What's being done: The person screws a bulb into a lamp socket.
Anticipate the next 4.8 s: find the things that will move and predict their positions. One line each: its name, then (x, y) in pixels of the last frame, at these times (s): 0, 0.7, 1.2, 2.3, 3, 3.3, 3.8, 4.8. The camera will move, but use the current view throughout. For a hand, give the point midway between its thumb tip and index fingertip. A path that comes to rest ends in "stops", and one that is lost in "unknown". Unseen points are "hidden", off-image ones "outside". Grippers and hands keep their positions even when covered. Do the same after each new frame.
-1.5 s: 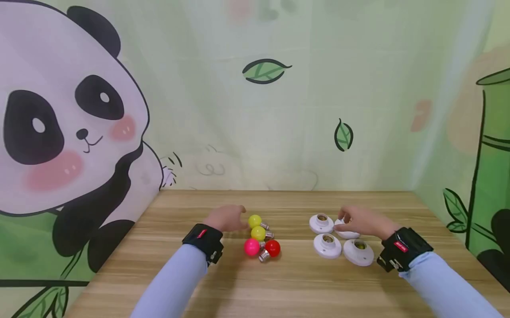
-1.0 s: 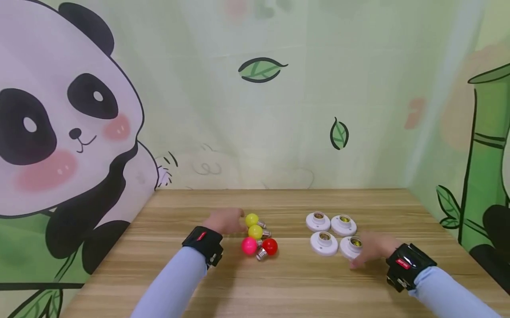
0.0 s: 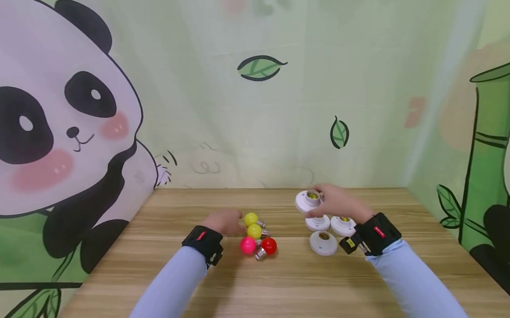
white lamp socket: (308, 201) (291, 219) (293, 219) (288, 221) (287, 224) stops
red light bulb: (269, 246) (269, 246) (271, 247) (287, 197) (289, 209) stops
left hand: (242, 219) (242, 222) (268, 236) (285, 193) (286, 204) (285, 204) (288, 202) (284, 203)
right hand: (301, 200) (284, 216) (286, 216) (278, 217) stops

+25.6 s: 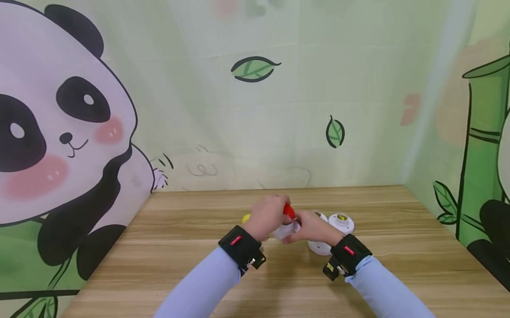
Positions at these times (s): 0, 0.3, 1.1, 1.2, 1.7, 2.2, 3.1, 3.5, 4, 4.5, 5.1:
left hand: (284, 209) (284, 208) (283, 210) (283, 210) (285, 209) (284, 209) (285, 212) (285, 210) (285, 210) (263, 191) (223, 208)

